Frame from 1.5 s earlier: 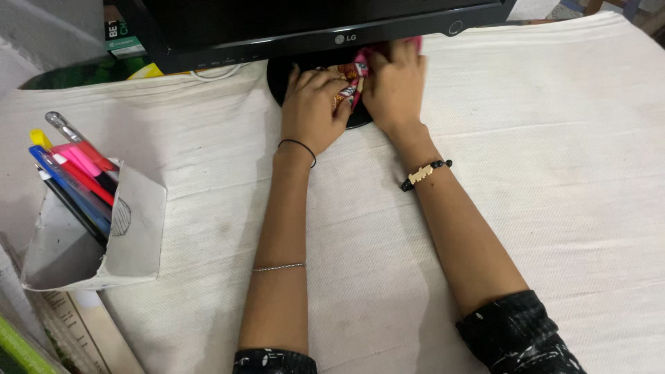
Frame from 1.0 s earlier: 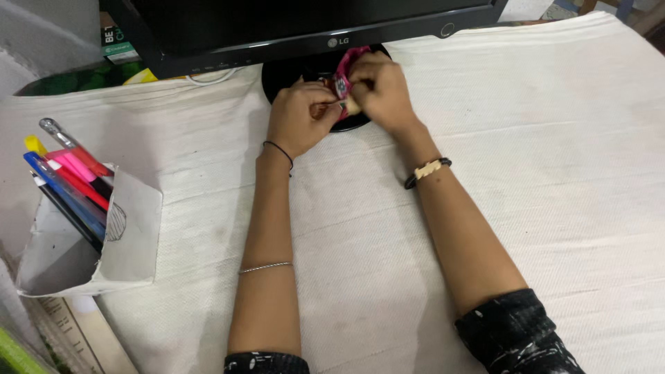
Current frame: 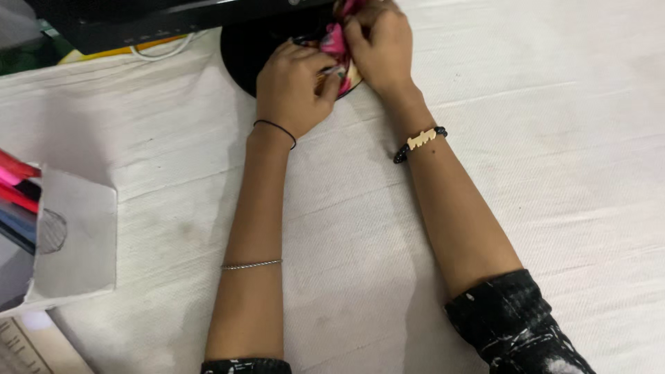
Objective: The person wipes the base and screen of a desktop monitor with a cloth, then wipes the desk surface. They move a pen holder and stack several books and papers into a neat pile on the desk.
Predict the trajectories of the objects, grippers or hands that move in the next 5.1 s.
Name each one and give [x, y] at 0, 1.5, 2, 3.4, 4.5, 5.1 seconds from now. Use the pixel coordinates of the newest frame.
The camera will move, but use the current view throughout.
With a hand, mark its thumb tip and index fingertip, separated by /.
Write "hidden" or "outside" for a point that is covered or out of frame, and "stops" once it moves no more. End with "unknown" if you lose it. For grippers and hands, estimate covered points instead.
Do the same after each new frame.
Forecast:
pink patterned cloth: [337, 47] [310, 44] [325, 37] [310, 28] [287, 29] [300, 39]
left hand: [333, 79]/[331, 69] [287, 57]/[282, 40] [310, 62]/[312, 50] [297, 49]/[280, 11] [297, 61]/[276, 44] [273, 43]/[268, 39]
right hand: [349, 19]/[352, 25] [329, 41]/[334, 20] [341, 25]/[345, 29] [336, 30]/[331, 0] [310, 56]/[295, 26] [326, 27]/[321, 14]

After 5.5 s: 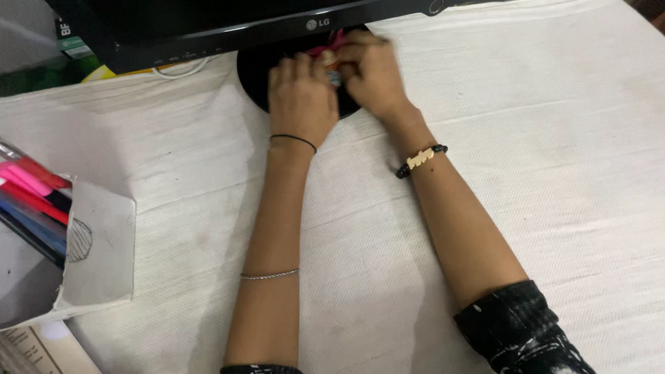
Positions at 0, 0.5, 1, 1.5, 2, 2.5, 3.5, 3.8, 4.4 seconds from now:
pink patterned cloth: [329, 57] [335, 52] [334, 80] [320, 59] [326, 52] [303, 57] [302, 61] [308, 66] [336, 43]
left hand: [326, 83]/[318, 56] [306, 71]/[304, 65] [327, 81]/[322, 92] [288, 82]/[296, 68] [313, 82]/[318, 60] [271, 80]/[269, 67] [275, 65]/[261, 53] [300, 68]/[291, 76] [346, 86]/[346, 68]
right hand: [341, 63]/[330, 56] [362, 51]/[361, 34] [339, 80]/[325, 74] [345, 51]/[347, 38] [337, 63]/[333, 37] [330, 65]/[333, 44] [330, 70]/[321, 41] [322, 79]/[312, 70] [348, 43]/[345, 36]

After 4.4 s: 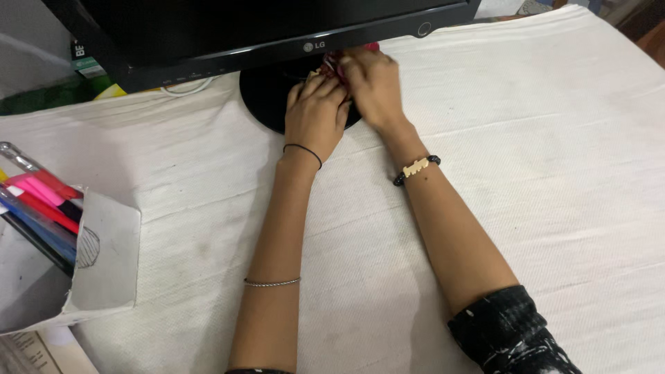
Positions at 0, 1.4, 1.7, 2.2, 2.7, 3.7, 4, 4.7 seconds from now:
pink patterned cloth: [337, 64] [323, 68] [304, 73] [295, 120] [160, 65] outside [174, 32] hidden
left hand: [347, 103]/[346, 87] [324, 102]/[320, 81] [288, 96]/[282, 78] [281, 154]/[287, 142] [202, 123]/[121, 73] outside [212, 127]/[134, 52] unknown
right hand: [348, 64]/[345, 57] [333, 78]/[330, 54] [327, 87]/[323, 73] [319, 162]/[305, 155] [206, 132]/[175, 92] outside [237, 120]/[189, 57] unknown

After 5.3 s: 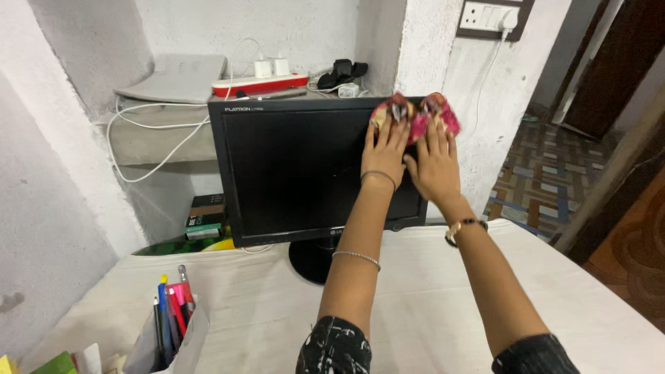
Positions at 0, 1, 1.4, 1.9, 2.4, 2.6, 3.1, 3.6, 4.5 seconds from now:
pink patterned cloth: [416, 116] [232, 132] [284, 213] [386, 134] [404, 190] [397, 119] [260, 113] [281, 218] [352, 254]
left hand: [404, 163]/[407, 123] [241, 198]/[220, 155] [279, 272]/[274, 229] [375, 187]/[370, 142] [386, 235]/[393, 199] [381, 170]/[380, 121] [254, 169]/[231, 120] [287, 277]/[272, 236] [358, 283]/[350, 262]
right hand: [406, 158]/[420, 131] [230, 190]/[232, 152] [297, 260]/[288, 233] [383, 169]/[392, 138] [403, 226]/[410, 196] [388, 154]/[406, 121] [260, 161]/[268, 121] [282, 265]/[280, 231] [362, 263]/[369, 261]

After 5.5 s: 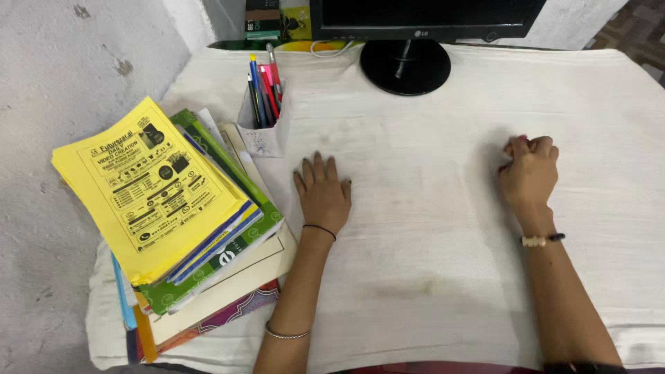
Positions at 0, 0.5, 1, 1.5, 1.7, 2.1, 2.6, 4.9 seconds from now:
pink patterned cloth: [516, 148] [428, 208] [349, 234] [616, 165] [602, 136] [470, 108] [586, 63] hidden
left hand: [346, 183]/[330, 160] [361, 194]/[350, 166] [351, 173]/[344, 153] [364, 186]/[350, 157] [406, 160]/[391, 138] [474, 126]/[467, 97] [534, 77]/[516, 59] [450, 246]/[446, 209]
right hand: [497, 155]/[499, 138] [429, 220]/[416, 207] [371, 271]/[353, 249] [608, 169]/[604, 157] [592, 137]/[597, 129] [475, 118]/[467, 108] [590, 72]/[588, 64] unknown

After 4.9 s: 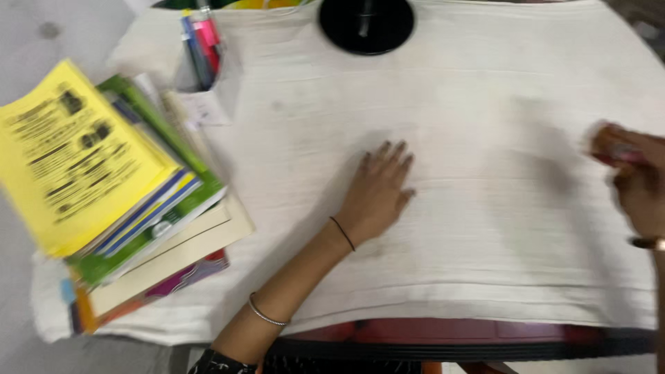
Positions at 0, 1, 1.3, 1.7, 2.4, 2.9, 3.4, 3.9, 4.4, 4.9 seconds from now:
pink patterned cloth: hidden [264, 111] [292, 135] [292, 135] [292, 135] [284, 137] [257, 136] stops
white pen holder with pens: [208, 81] [208, 81] [211, 68] [235, 59] [408, 141] [395, 138] stops
stack of yellow flyers: [75, 156] [75, 156] [75, 156] [75, 156] [75, 156] [75, 156] [98, 133] [119, 130] [156, 121] [165, 112]
left hand: [412, 194]/[409, 158] [224, 107]/[146, 74] [218, 75]/[138, 66] [227, 71]/[161, 43] [379, 150]/[356, 93] [252, 145]/[214, 91] [4, 173]/outside [72, 169]/[3, 147] outside [101, 122]/[47, 102]

